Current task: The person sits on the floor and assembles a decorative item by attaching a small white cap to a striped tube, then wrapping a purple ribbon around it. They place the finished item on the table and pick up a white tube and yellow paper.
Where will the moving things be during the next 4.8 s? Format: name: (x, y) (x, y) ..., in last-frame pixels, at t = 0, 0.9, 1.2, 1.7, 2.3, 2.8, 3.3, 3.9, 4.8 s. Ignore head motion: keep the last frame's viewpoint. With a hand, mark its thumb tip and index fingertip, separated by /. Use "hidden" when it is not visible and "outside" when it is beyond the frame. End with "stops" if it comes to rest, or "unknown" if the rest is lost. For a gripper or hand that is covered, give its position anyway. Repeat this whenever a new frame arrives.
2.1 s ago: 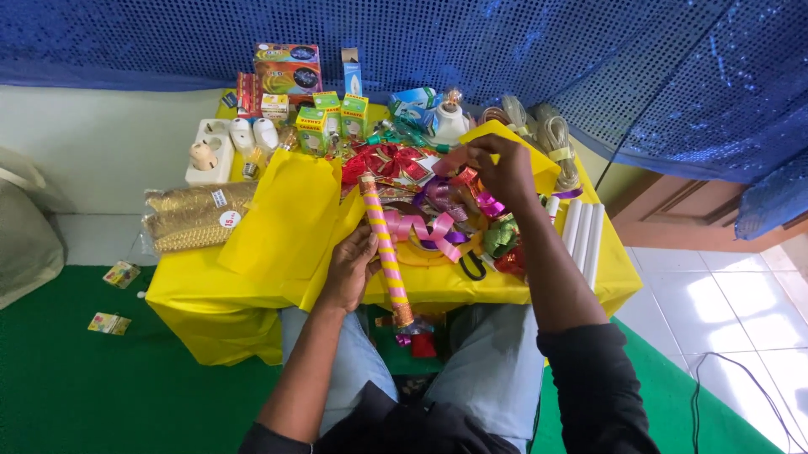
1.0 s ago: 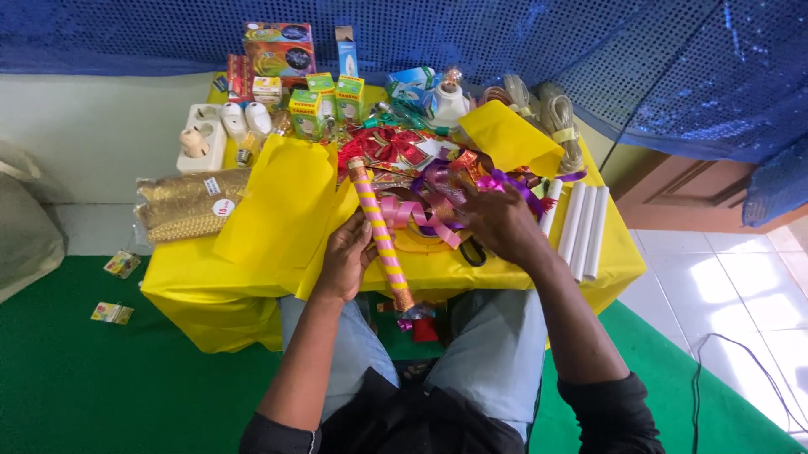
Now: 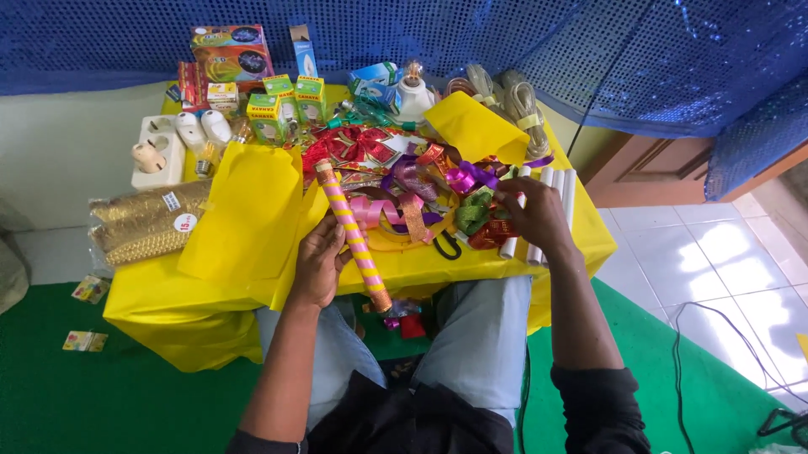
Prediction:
purple ribbon: (470, 177) (475, 177) (474, 177) (473, 176) (487, 143) (501, 126) (513, 118) (518, 74) (496, 77)
right hand: (498, 196)/(494, 187) (498, 199)/(490, 187) (482, 196)/(480, 192) (483, 194)/(478, 195) (500, 158)/(491, 150) (506, 136)/(503, 115) (527, 111)/(525, 91) (556, 36)/(556, 17) (507, 57)/(506, 53)

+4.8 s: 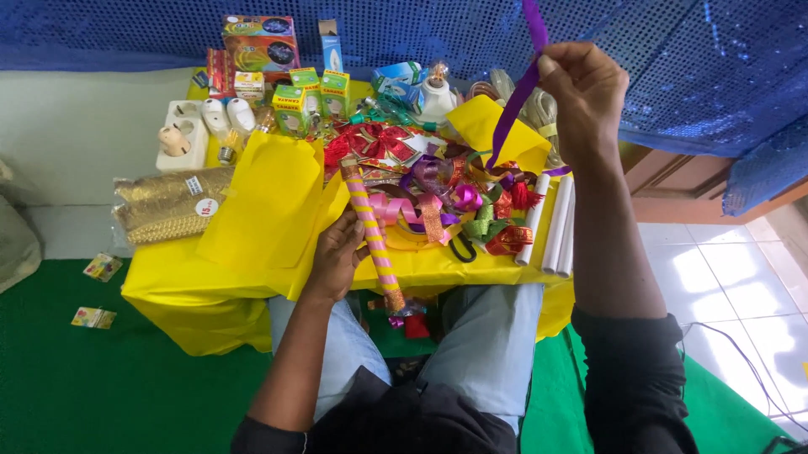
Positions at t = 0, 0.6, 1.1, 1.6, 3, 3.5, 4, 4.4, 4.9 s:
pink and yellow striped tube: (372, 235) (373, 236) (373, 240) (370, 239) (369, 238) (369, 237) (360, 230) (323, 192) (385, 207)
purple ribbon: (528, 82) (460, 58) (380, 112) (412, 206) (392, 201) (479, 190) (487, 200) stops
left hand: (363, 224)/(368, 206) (368, 227)/(373, 204) (366, 228)/(373, 204) (365, 225)/(371, 212) (367, 226)/(374, 209) (366, 227)/(370, 209) (354, 221)/(359, 204) (316, 184)/(320, 171) (387, 206)/(390, 190)
right hand: (541, 63)/(541, 59) (492, 17)/outside (429, 81)/(442, 69) (475, 190)/(481, 180) (405, 207)/(397, 191) (504, 178)/(504, 163) (463, 218)/(461, 205) (441, 251)/(438, 237) (381, 257)/(380, 238)

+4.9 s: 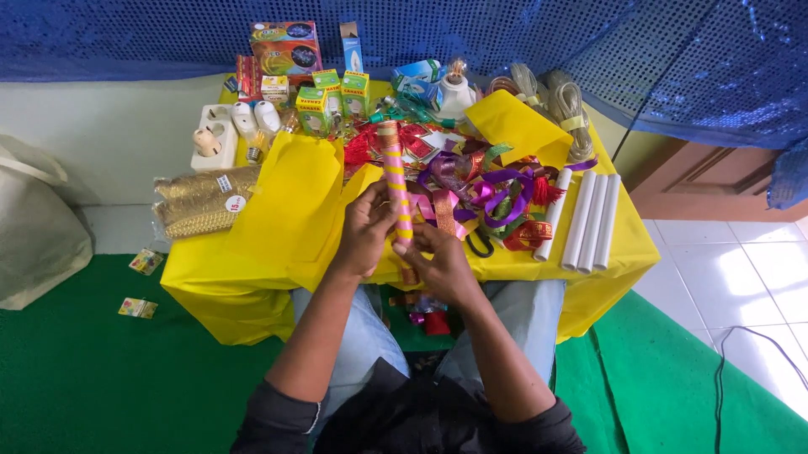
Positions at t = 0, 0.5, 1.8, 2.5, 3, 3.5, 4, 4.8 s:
pink and yellow striped tube: (399, 202) (469, 192) (449, 190) (446, 175) (441, 160) (464, 149) (442, 160) (415, 162)
dark brown ribbon: hidden (375, 200) (374, 101) (394, 103) (385, 105) (370, 113) (357, 151) (387, 154)
pink ribbon: (420, 207) (420, 207) (375, 161) (393, 173) (394, 166) (387, 198) stops
left hand: (401, 201)/(404, 185) (376, 193)/(372, 176) (374, 85)/(362, 86) (395, 89)/(387, 87) (376, 93)/(371, 88) (372, 89)/(372, 93) (362, 119)/(369, 124) (392, 176)/(385, 151)
right hand: (396, 251)/(395, 232) (455, 232)/(451, 220) (438, 229)/(429, 219) (433, 201)/(419, 188) (424, 189)/(412, 178) (439, 183)/(434, 178) (436, 181)/(418, 176) (406, 200)/(402, 197)

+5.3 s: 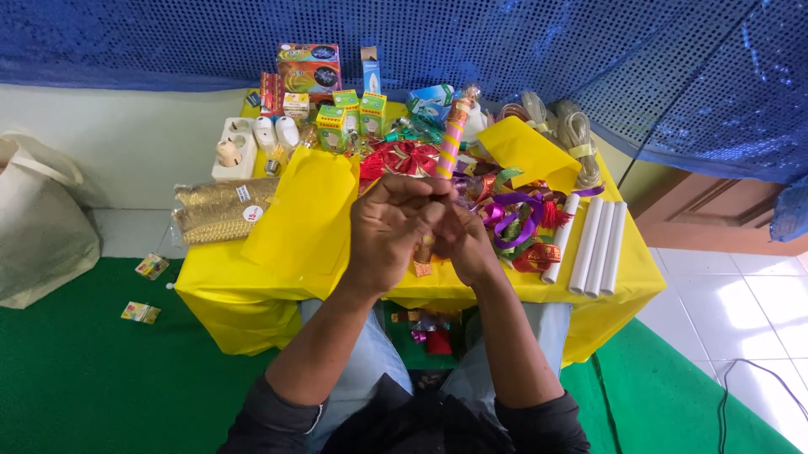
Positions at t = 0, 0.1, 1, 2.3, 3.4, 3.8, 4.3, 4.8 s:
pink and yellow striped tube: (443, 170) (438, 172) (431, 192) (412, 196) (413, 146) (411, 147) (417, 140) (425, 142)
dark brown ribbon: (423, 193) (447, 233) (429, 233) (411, 216) (304, 155) (352, 215) (363, 231) (395, 235)
left hand: (443, 211)/(431, 189) (454, 204)/(438, 175) (428, 205)/(414, 182) (426, 212)/(402, 186) (312, 150)/(315, 158) (352, 207)/(352, 215) (369, 226)/(369, 232) (397, 222)/(393, 224)
right hand: (430, 233)/(428, 218) (432, 223)/(425, 216) (413, 227)/(412, 233) (419, 255)/(425, 233) (448, 172)/(437, 155) (452, 157)/(443, 147) (463, 147)/(450, 128) (512, 256)/(513, 242)

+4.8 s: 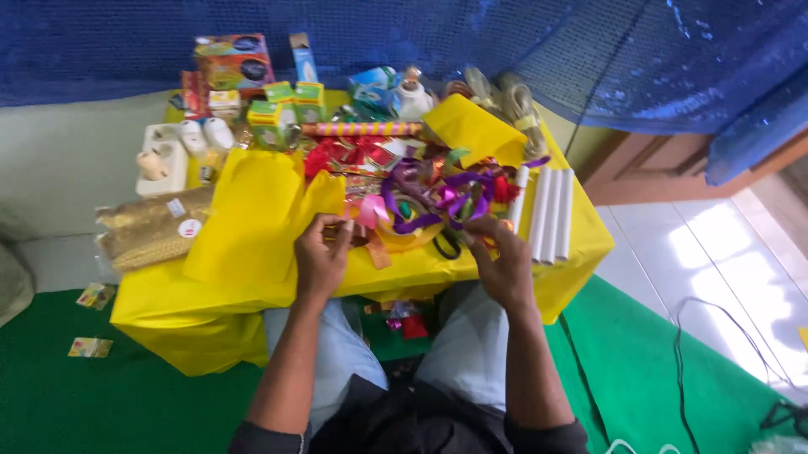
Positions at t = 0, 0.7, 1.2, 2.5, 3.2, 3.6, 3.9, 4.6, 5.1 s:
right hand: (466, 238)/(465, 224) (498, 264)/(514, 242) (521, 256)/(520, 249) (517, 258)/(535, 235) (513, 256)/(531, 235) (522, 259)/(553, 230) (533, 259)/(553, 236) (527, 258)/(534, 242) (525, 260)/(545, 238)

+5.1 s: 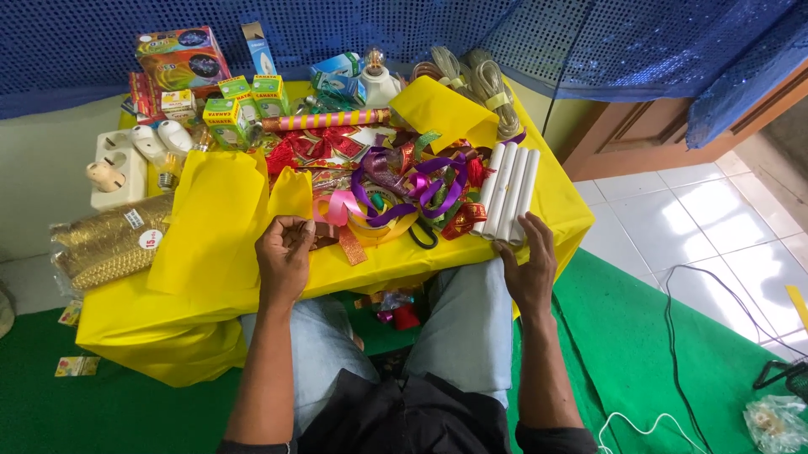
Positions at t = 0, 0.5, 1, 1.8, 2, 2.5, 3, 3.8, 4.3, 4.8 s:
dark brown ribbon: (322, 233) (321, 234) (322, 233) (321, 234) (320, 233) (316, 234) (315, 234) (315, 236) (305, 231) (251, 213)
white tube: (501, 189) (501, 188) (502, 188) (502, 180) (501, 177) (512, 180) (516, 167) (402, 184) (324, 212) (326, 207)
left hand: (314, 222)/(311, 225) (314, 222)/(311, 225) (314, 222)/(311, 225) (312, 221)/(311, 226) (313, 222)/(311, 226) (308, 222)/(303, 222) (306, 223)/(301, 222) (301, 222)/(291, 219) (286, 220)/(284, 219) (230, 196)/(231, 198)
right hand: (499, 241)/(519, 217) (502, 239)/(519, 219) (496, 241)/(508, 222) (486, 235)/(483, 218) (487, 232)/(485, 218) (523, 215)/(519, 201) (529, 219)/(529, 216) (378, 251)/(380, 213) (348, 267)/(339, 246) (346, 263)/(338, 241)

